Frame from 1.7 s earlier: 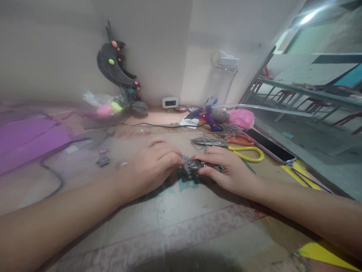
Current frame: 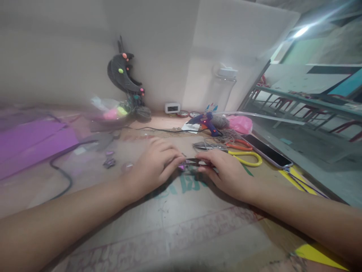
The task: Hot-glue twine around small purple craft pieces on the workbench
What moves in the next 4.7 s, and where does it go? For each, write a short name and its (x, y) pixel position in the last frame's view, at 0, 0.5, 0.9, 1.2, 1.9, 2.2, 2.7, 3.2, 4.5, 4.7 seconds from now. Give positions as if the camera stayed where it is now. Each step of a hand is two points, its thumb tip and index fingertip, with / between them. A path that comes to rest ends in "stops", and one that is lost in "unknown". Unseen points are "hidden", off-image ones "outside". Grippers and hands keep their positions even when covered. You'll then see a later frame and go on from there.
small thread snips: (197, 162) (207, 160) (204, 168) (209, 144) (203, 152) (199, 155) (200, 154) (203, 160) (197, 167) (190, 171)
twine with purple pieces at both ends: (183, 159) (184, 157) (183, 158) (183, 158) (186, 161) (185, 161) (182, 161) (181, 157) (155, 98) (157, 112)
left hand: (183, 160)/(183, 163) (189, 192)/(196, 188) (185, 169)/(185, 169) (181, 156)/(176, 149) (182, 164)/(188, 156) (183, 160)/(193, 155) (182, 164)/(187, 151) (181, 159)/(176, 157) (147, 90)/(146, 91) (144, 100)/(147, 103)
right hand: (200, 166)/(195, 160) (202, 165)/(198, 156) (198, 173)/(193, 166) (210, 147)/(205, 140) (203, 154)/(197, 146) (199, 157)/(200, 151) (199, 157)/(200, 154) (203, 152)/(210, 159) (215, 160)/(212, 157) (209, 148)/(201, 148)

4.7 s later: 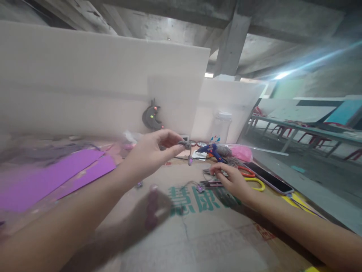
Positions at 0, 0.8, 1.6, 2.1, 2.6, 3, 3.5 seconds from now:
twine with purple pieces at both ends: (188, 150) (189, 152) (197, 171) (196, 171) (194, 172) (194, 175) (182, 171)
left hand: (184, 145)/(181, 145) (184, 149)/(182, 142) (184, 161)/(188, 158) (182, 158)/(185, 155) (180, 162)/(182, 159) (190, 168)/(189, 170) (180, 160)/(173, 167)
right hand: (216, 172)/(211, 172) (195, 154)/(193, 153) (202, 162)/(192, 167) (202, 161)/(192, 164) (204, 160)/(192, 164) (196, 168)/(188, 169) (202, 161)/(199, 161)

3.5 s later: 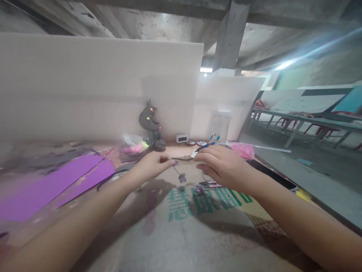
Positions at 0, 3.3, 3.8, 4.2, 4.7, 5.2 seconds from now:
twine with purple pieces at both ends: (180, 174) (159, 179) stops
left hand: (177, 163)/(171, 170) (120, 173)/(121, 177) (126, 179)/(131, 179) (125, 178)/(128, 174) (129, 180)/(130, 180) (167, 199)/(170, 203)

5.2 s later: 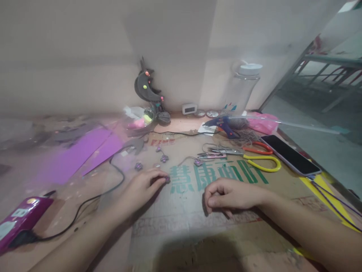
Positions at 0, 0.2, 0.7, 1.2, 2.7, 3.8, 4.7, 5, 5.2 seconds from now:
small purple craft piece: (158, 167) (158, 167) (162, 165) (182, 157) (179, 157) (177, 155) stops
left hand: (168, 179)/(172, 180) (166, 180)/(167, 184) (165, 173)/(160, 173) (190, 174)/(189, 157) (182, 168)/(181, 168) (179, 165)/(178, 167) (178, 165)/(177, 166) stops
right hand: (208, 205)/(211, 214) (206, 205)/(218, 210) (204, 172)/(205, 177) (207, 172)/(203, 173) (200, 188)/(204, 197) (229, 234)/(216, 193) (224, 232)/(197, 215) (214, 222)/(203, 207) (223, 219)/(204, 202)

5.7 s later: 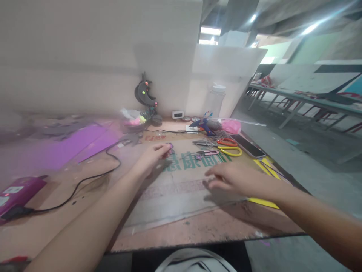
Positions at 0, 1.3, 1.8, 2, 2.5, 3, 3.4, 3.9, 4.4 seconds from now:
blue hot glue gun: (203, 124) (202, 136) (199, 147) stops
right hand: (212, 181)/(208, 176) (197, 142)/(195, 143) (196, 152)/(195, 156) (195, 154)/(197, 159) (194, 155)/(198, 159) (194, 156)/(197, 159) (195, 152)/(199, 162) (195, 151)/(198, 162) (195, 154)/(199, 163)

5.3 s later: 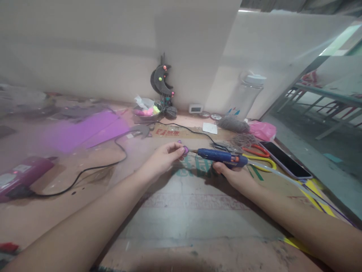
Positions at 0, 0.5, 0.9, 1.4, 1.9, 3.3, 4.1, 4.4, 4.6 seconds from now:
purple piece with twine tail: hidden hidden hidden hidden hidden (218, 166) (204, 160) (200, 158) (202, 155)
small purple craft piece: (186, 150) (186, 150) (185, 150) (186, 150) (185, 151) (176, 137) (180, 144) (182, 147) (184, 151)
blue hot glue gun: (221, 157) (221, 157) (220, 158) (222, 158) (221, 157) (226, 123) stops
left hand: (190, 150)/(185, 155) (189, 150)/(186, 154) (189, 149)/(185, 153) (189, 149)/(185, 154) (189, 150)/(186, 153) (179, 135)/(176, 139) (182, 141)/(180, 145) (184, 145)/(183, 150) (186, 148)/(184, 153)
right hand: (214, 162)/(220, 173) (214, 161)/(220, 172) (214, 162)/(220, 173) (214, 162)/(219, 171) (214, 162)/(220, 170) (222, 126)/(225, 128) (211, 150)/(209, 144) (199, 157)/(198, 159) (206, 155)/(200, 157)

